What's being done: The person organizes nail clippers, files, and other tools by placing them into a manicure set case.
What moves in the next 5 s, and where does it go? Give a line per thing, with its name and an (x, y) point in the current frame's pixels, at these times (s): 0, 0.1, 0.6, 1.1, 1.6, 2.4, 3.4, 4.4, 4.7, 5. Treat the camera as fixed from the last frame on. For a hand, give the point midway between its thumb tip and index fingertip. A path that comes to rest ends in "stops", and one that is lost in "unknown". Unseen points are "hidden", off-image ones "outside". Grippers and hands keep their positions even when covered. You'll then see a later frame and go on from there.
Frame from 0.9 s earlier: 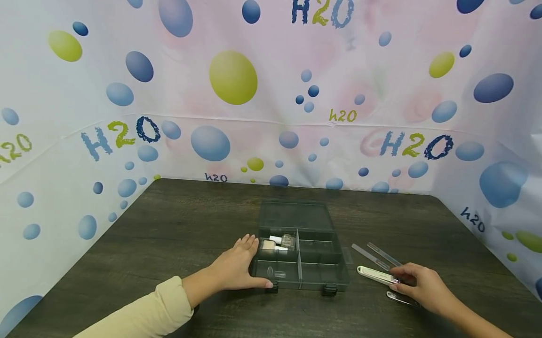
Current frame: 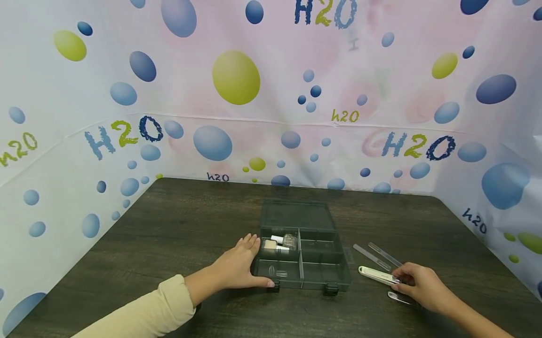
large cream nail clipper: (379, 276) (379, 276) (378, 270) (373, 255) (352, 255) (326, 259) (322, 267) stops
right hand: (392, 285) (392, 286) (393, 282) (386, 266) (366, 263) (338, 265) (333, 274) (372, 265) (384, 272) (396, 284)

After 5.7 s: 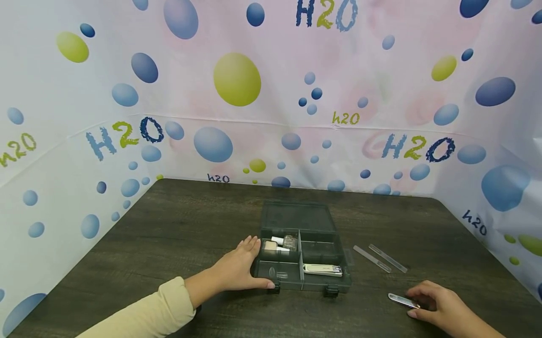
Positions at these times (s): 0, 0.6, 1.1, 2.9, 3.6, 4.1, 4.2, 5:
small silver nail clipper: (405, 300) (404, 300) (398, 291) (336, 266) (320, 276) (319, 278) stops
right hand: (408, 307) (410, 307) (404, 295) (339, 270) (321, 278) (323, 281) (323, 281) (326, 268)

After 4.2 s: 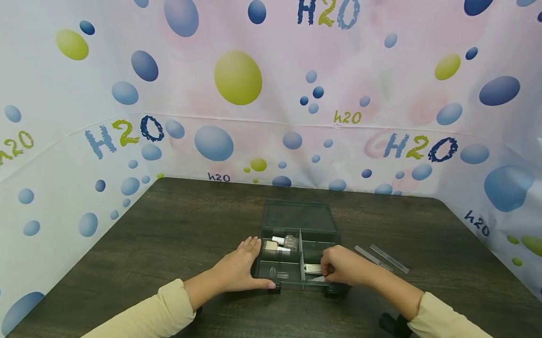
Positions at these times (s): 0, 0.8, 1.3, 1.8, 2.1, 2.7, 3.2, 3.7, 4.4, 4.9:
clear glass nail file: (373, 258) (373, 258) (373, 258) (375, 260) (374, 260) (375, 259) (374, 260) (373, 261) (367, 247) (355, 241)
right hand: (324, 282) (327, 269) (360, 250) (383, 262) (382, 267) (384, 269) (384, 269) (383, 269) (377, 256) (364, 248)

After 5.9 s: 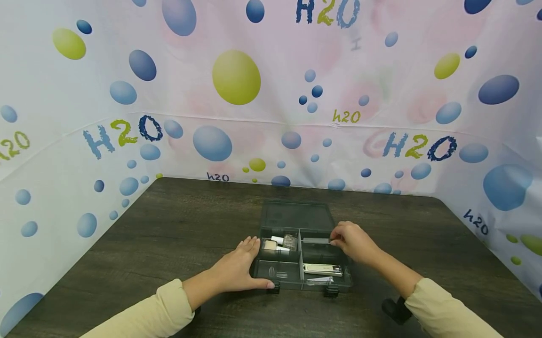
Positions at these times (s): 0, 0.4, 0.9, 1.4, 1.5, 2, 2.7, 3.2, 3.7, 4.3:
right hand: (331, 244) (329, 249) (327, 250) (331, 244) (337, 239) (366, 239) (387, 254) (396, 265) (403, 267) (407, 271)

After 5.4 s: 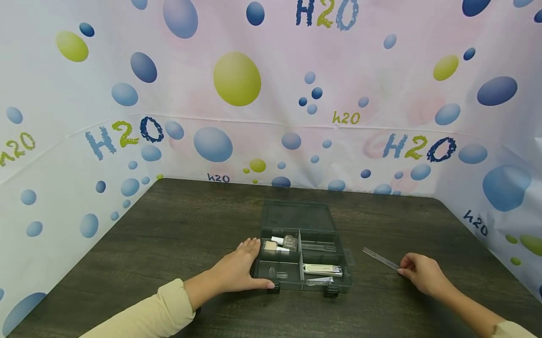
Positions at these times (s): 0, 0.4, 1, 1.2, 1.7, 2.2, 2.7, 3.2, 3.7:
clear glass nail file: (384, 260) (382, 261) (378, 257) (375, 250) (361, 240) (341, 239) (328, 244) (320, 247) (318, 247)
right hand: (400, 271) (395, 269) (389, 265) (386, 261) (372, 249) (353, 247) (340, 250) (332, 249) (328, 254)

